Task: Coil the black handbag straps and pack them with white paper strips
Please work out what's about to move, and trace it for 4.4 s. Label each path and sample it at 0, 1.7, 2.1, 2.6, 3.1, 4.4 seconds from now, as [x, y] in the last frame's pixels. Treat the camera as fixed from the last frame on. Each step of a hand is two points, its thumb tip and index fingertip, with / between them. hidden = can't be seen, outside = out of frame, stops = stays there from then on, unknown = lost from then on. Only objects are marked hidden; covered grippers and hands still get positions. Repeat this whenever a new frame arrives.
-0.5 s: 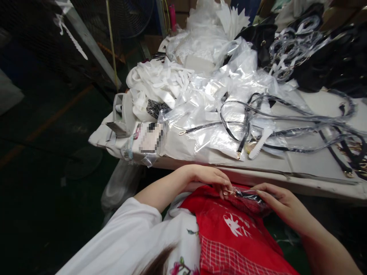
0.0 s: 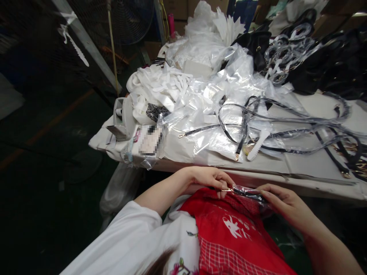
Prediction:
black strap in clear plastic sleeve: [248, 194] [267, 169] [242, 184] [249, 167] [269, 180] [253, 171]
left hand: [229, 191]/[236, 191] [256, 180]/[246, 190] [246, 159]/[250, 161] [248, 148]/[263, 177] [259, 183]/[246, 190] [253, 179]/[236, 181]
right hand: [260, 193]/[254, 195] [281, 178]/[278, 160] unknown

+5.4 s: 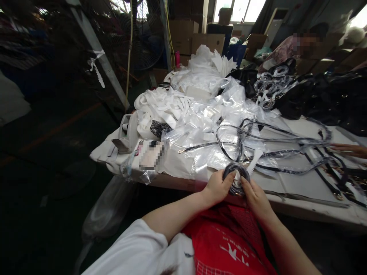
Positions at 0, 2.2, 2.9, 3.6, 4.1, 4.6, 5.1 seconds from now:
black strap in clear plastic sleeve: [236, 178] [201, 200] [214, 228] [218, 229] stops
white serrated paper strip: hidden [224, 121] [230, 187] [230, 190] [229, 190] [229, 191] [221, 191]
left hand: [235, 172]/[234, 178] [213, 202]/[218, 204] [218, 210]/[218, 222] [224, 216]/[225, 222] [223, 214]/[223, 223] [223, 216]/[222, 223] [220, 209]/[217, 221]
right hand: [240, 180]/[235, 178] [215, 123]/[214, 129] [226, 194]/[224, 202] [225, 198]/[223, 206] [224, 198]/[222, 205] [220, 206]/[222, 205] [223, 213]/[222, 189]

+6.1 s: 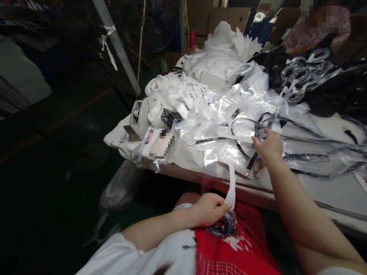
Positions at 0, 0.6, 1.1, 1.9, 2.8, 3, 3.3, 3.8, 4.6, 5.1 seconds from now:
black strap in clear plastic sleeve: [224, 225] [225, 224] [224, 216] [222, 220] [231, 223] [231, 224] [235, 223] [235, 223] [235, 224] [240, 213]
white serrated paper strip: [232, 187] [234, 186] [252, 226] [234, 223] [236, 207] [236, 208] [241, 203] [240, 203] [242, 201] [246, 199]
white serrated paper strip: [275, 130] [272, 162] stops
left hand: [231, 206]/[232, 214] [233, 206]/[234, 212] [225, 195]/[225, 205] [229, 199]/[230, 207] [236, 208]/[234, 216] [236, 209]/[235, 215] [242, 205]/[238, 213] [243, 201]/[238, 211] [246, 203]/[231, 213] [235, 182]/[234, 189]
right hand: [256, 136]/[261, 131] [237, 187]/[236, 191] [235, 223]/[234, 224] [227, 215]/[227, 218] [236, 195]/[235, 208] [236, 198]/[235, 206] [243, 198]/[239, 200] [247, 202]/[243, 200] [247, 197]/[243, 201] [266, 195]/[259, 200]

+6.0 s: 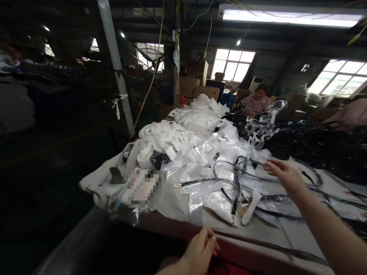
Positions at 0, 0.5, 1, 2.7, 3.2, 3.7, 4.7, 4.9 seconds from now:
black strap in clear plastic sleeve: [237, 187] [237, 187] [224, 177] [277, 238] [241, 207] [236, 241] [209, 267] outside
left hand: [215, 235]/[215, 244] [221, 246]/[221, 255] [222, 251]/[222, 258] [264, 203]/[286, 228] [211, 165]/[228, 174] [255, 254]/outside outside outside
right hand: [269, 162]/[268, 162] [236, 193]/[239, 194] [218, 176]/[220, 178] unknown

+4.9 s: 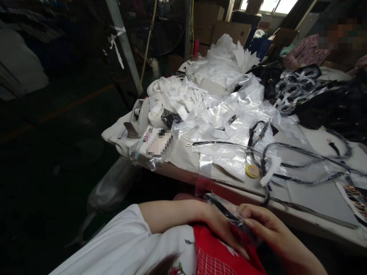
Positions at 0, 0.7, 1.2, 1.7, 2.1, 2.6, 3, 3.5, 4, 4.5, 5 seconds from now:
black strap in clear plastic sleeve: [228, 212] [242, 210] [246, 196] [261, 203] [254, 209] [262, 196] [259, 184] [270, 199] [263, 149] [260, 151] [272, 189]
left hand: [245, 255]/[251, 243] [229, 185]/[233, 202] [240, 186]/[233, 193] [261, 209]/[249, 210] [262, 203]/[249, 215] [257, 185]/[251, 185] [266, 172]/[270, 195] [266, 189]/[250, 204] [251, 134]/[270, 147] [257, 134]/[268, 139] [275, 185]/[257, 199]
right hand: [243, 221]/[241, 227] [262, 226]/[261, 242] [248, 224]/[241, 219] [264, 202]/[264, 213] [256, 210]/[247, 197] [277, 227]/[266, 240] [250, 198]/[244, 188] [287, 210]/[279, 210] [291, 192]/[290, 184] [275, 210]/[255, 217] [279, 195]/[272, 203]

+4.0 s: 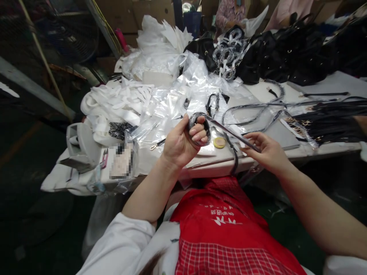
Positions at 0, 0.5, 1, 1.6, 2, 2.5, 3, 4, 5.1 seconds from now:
black strap in clear plastic sleeve: [208, 122] [201, 127] [229, 154] [181, 132] [227, 163] [212, 166] [181, 132] [197, 169] [204, 172]
left hand: [188, 115]/[203, 121] [190, 113]/[202, 113] [227, 150]/[221, 168] [170, 124]/[175, 121] [223, 165]/[214, 171] [207, 152]/[208, 174] [164, 120]/[179, 122] [200, 157]/[207, 175] [194, 155]/[206, 162]
right hand: [243, 148]/[243, 141] [231, 172]/[223, 185] [234, 156]/[234, 164] [220, 179]/[213, 176] [237, 166]/[236, 170] [228, 165]/[229, 174] [214, 174]/[209, 180] [246, 137]/[232, 138] [209, 166]/[208, 168]

